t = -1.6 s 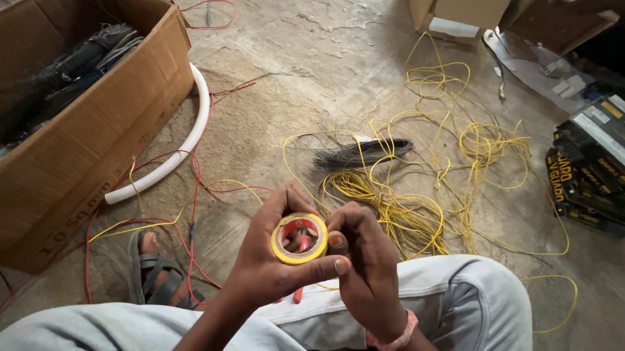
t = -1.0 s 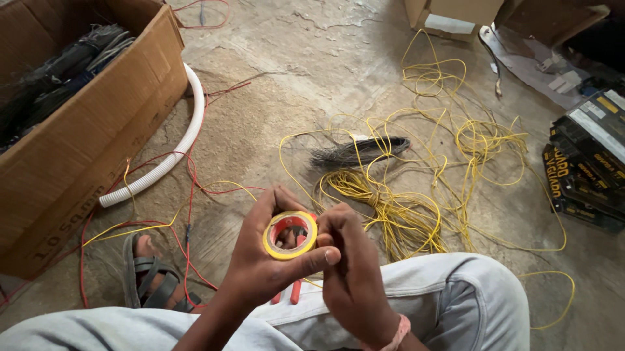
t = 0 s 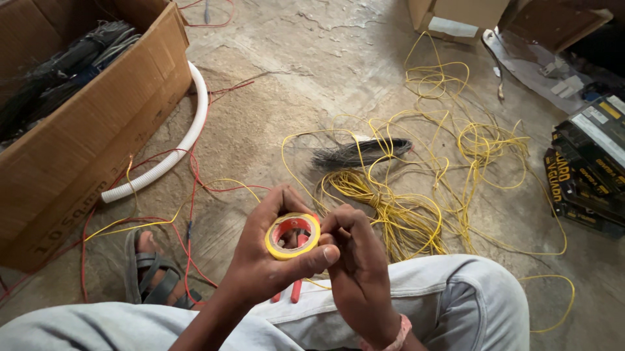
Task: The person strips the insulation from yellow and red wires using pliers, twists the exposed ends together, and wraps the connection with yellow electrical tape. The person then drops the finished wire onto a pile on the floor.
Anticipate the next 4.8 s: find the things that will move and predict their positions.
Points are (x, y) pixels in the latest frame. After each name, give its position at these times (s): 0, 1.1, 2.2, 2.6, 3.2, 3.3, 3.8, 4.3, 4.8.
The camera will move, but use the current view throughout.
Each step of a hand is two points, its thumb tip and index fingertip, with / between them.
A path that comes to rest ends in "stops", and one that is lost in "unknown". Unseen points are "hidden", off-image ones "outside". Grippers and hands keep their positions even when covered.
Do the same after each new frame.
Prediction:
yellow electrical tape roll: (292, 236) (297, 244) (288, 249) (294, 244) (306, 249) (306, 250) (300, 243) (293, 238) (267, 210)
left hand: (332, 252)/(310, 223) (338, 266)/(314, 230) (327, 291)/(308, 233) (335, 284)/(312, 230) (341, 285)/(324, 245) (338, 282)/(320, 242) (316, 287)/(316, 227) (323, 280)/(303, 222) (304, 254)/(279, 193)
right hand: (322, 243)/(324, 229) (331, 249)/(335, 236) (324, 261)/(329, 240) (332, 248)/(334, 235) (320, 272)/(344, 257) (319, 268)/(343, 259) (332, 251)/(345, 232) (324, 243)/(329, 247) (383, 301)/(381, 292)

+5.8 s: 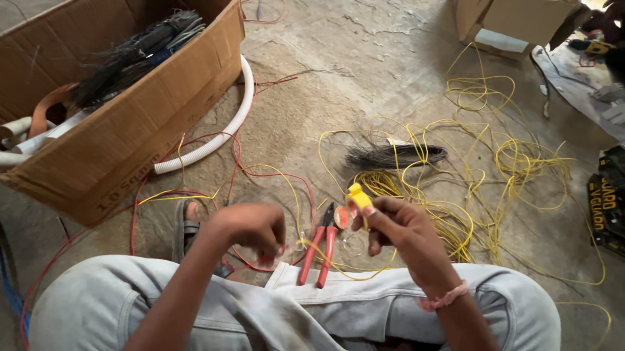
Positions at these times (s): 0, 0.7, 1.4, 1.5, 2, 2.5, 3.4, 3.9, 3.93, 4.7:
yellow electrical tape roll: (359, 200) (344, 205) (339, 207) (341, 208) (340, 216) (359, 193) (354, 221) (353, 218) (355, 219) (375, 210)
spliced yellow and red wire: (293, 246) (339, 201) (335, 193) (335, 193) (335, 189) (344, 193) (341, 197) (346, 200) stops
left hand: (279, 254)/(275, 255) (331, 205)/(331, 191) (330, 197)/(334, 187) (329, 197)/(331, 187) (326, 192)/(324, 188) (340, 213)/(338, 206) (339, 198)/(331, 195) (337, 215)/(338, 203) (336, 214)/(337, 201) (330, 205)/(331, 201)
right hand: (370, 209)/(357, 212) (348, 221)/(336, 213) (347, 222)/(335, 218) (348, 221)/(336, 219) (352, 225)/(338, 224) (353, 233)/(356, 188) (360, 214)/(348, 218) (337, 235)/(341, 214) (337, 232)/(342, 214) (376, 232)/(369, 201)

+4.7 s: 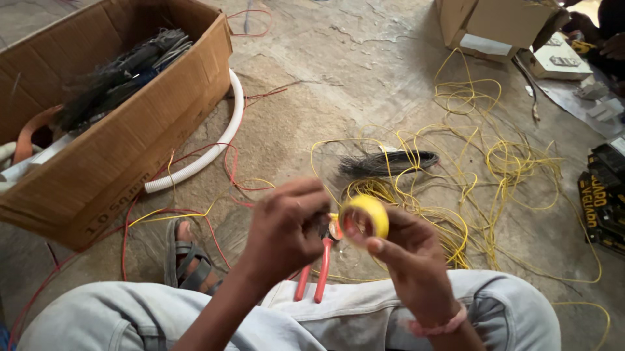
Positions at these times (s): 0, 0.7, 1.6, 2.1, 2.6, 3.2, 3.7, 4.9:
yellow electrical tape roll: (363, 219) (341, 230) (360, 205) (343, 207) (370, 235) (354, 230) (363, 213) (364, 235)
spliced yellow and red wire: (332, 216) (328, 211) (342, 195) (342, 205) (341, 209) (333, 209) (335, 216) (339, 227)
left hand: (319, 217)/(318, 212) (324, 212)/(318, 209) (339, 214)/(334, 202) (346, 207)/(335, 205) (334, 207)/(327, 204) (324, 211)/(316, 208) (318, 224)/(326, 212) (352, 270)/(339, 237)
right hand: (365, 242)/(358, 210) (344, 224)/(347, 217) (365, 225)/(387, 209) (345, 229)/(346, 219) (387, 221)/(376, 225) (336, 237)/(356, 226) (368, 249)/(366, 205) (368, 242)/(361, 218)

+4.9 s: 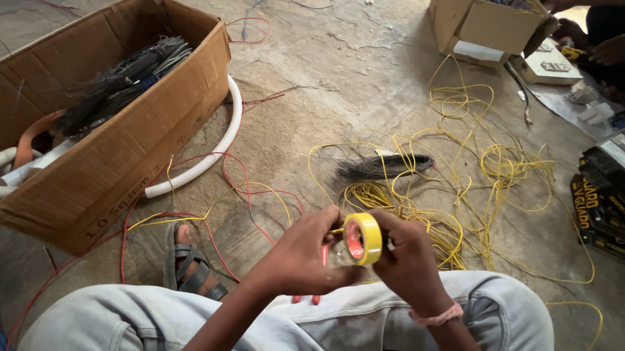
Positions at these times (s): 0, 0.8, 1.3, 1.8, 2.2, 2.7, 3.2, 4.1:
yellow electrical tape roll: (362, 239) (327, 211) (347, 209) (332, 217) (338, 257) (348, 212) (319, 204) (335, 226)
spliced yellow and red wire: (338, 231) (351, 237) (344, 230) (343, 235) (340, 239) (349, 234) (341, 234) (341, 236)
left hand: (350, 273)/(338, 241) (338, 207)/(336, 229) (331, 207)/(342, 223) (351, 219)/(343, 233) (335, 224)/(326, 228) (331, 209)/(345, 209) (336, 208)/(318, 227) (339, 231)/(329, 211)
right hand: (366, 246)/(359, 223) (357, 246)/(376, 257) (364, 234)/(358, 223) (350, 241)/(347, 238) (357, 238)/(353, 233) (358, 235)/(353, 231) (353, 240)/(346, 230) (343, 255)/(339, 259)

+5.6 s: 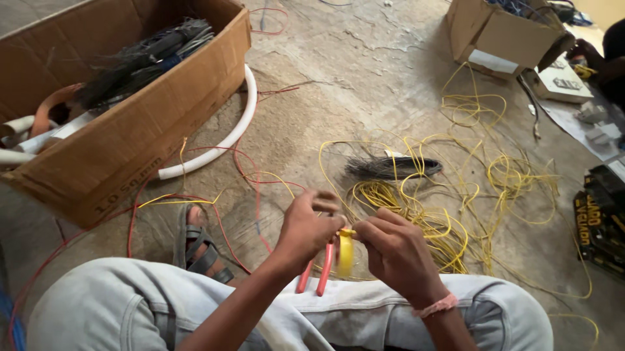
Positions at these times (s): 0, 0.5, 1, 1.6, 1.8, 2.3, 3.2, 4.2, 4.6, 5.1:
yellow electrical tape roll: (345, 254) (354, 226) (338, 231) (346, 255) (354, 244) (357, 223) (360, 234) (357, 232) (373, 228) (383, 226)
spliced yellow and red wire: (347, 232) (358, 234) (341, 244) (351, 235) (353, 222) (347, 211) (353, 213) (343, 209) stops
left hand: (348, 210)/(343, 210) (354, 214)/(348, 215) (342, 192)/(339, 204) (353, 225)/(334, 236) (347, 221)/(337, 233) (334, 212)/(344, 209) (346, 217)/(341, 210) (334, 215)/(333, 205) (327, 218)/(338, 205) (332, 212)/(331, 209)
right hand: (369, 238)/(361, 234) (366, 238)/(355, 228) (355, 252)/(346, 245) (368, 239)/(357, 230) (365, 234)/(362, 218) (355, 225)/(348, 221) (368, 229)/(392, 219) (341, 244)/(344, 227) (375, 222)/(388, 221) (403, 213)/(390, 218)

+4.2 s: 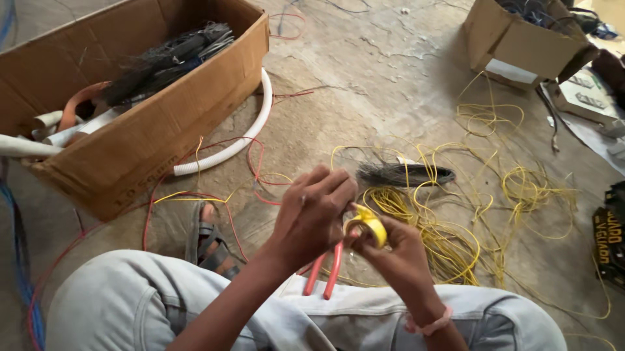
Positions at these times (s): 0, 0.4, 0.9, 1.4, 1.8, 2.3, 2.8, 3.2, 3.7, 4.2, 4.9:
yellow electrical tape roll: (366, 231) (383, 227) (393, 225) (359, 237) (374, 230) (387, 228) (373, 231) (370, 233) (374, 222) (359, 228) (376, 228)
spliced yellow and red wire: (354, 207) (355, 207) (356, 211) (344, 216) (348, 215) (361, 224) (359, 211) (353, 211) (349, 209) (344, 206) (359, 211)
left hand: (345, 213)/(345, 203) (338, 216)/(349, 202) (343, 210)/(342, 206) (337, 218)/(333, 214) (343, 220)/(341, 213) (347, 226)/(354, 223) (346, 223)/(348, 216) (347, 220)/(345, 218) (335, 219)/(334, 213) (342, 218)/(328, 212) (358, 215)/(350, 216)
right hand: (350, 242)/(353, 226) (385, 221)/(398, 220) (413, 213)/(400, 218) (356, 242)/(367, 228) (369, 226)/(378, 226) (394, 228)/(382, 219) (364, 231)/(373, 219) (377, 229)/(393, 227) (378, 240)/(371, 218) (354, 244)/(353, 226) (379, 219)/(373, 224)

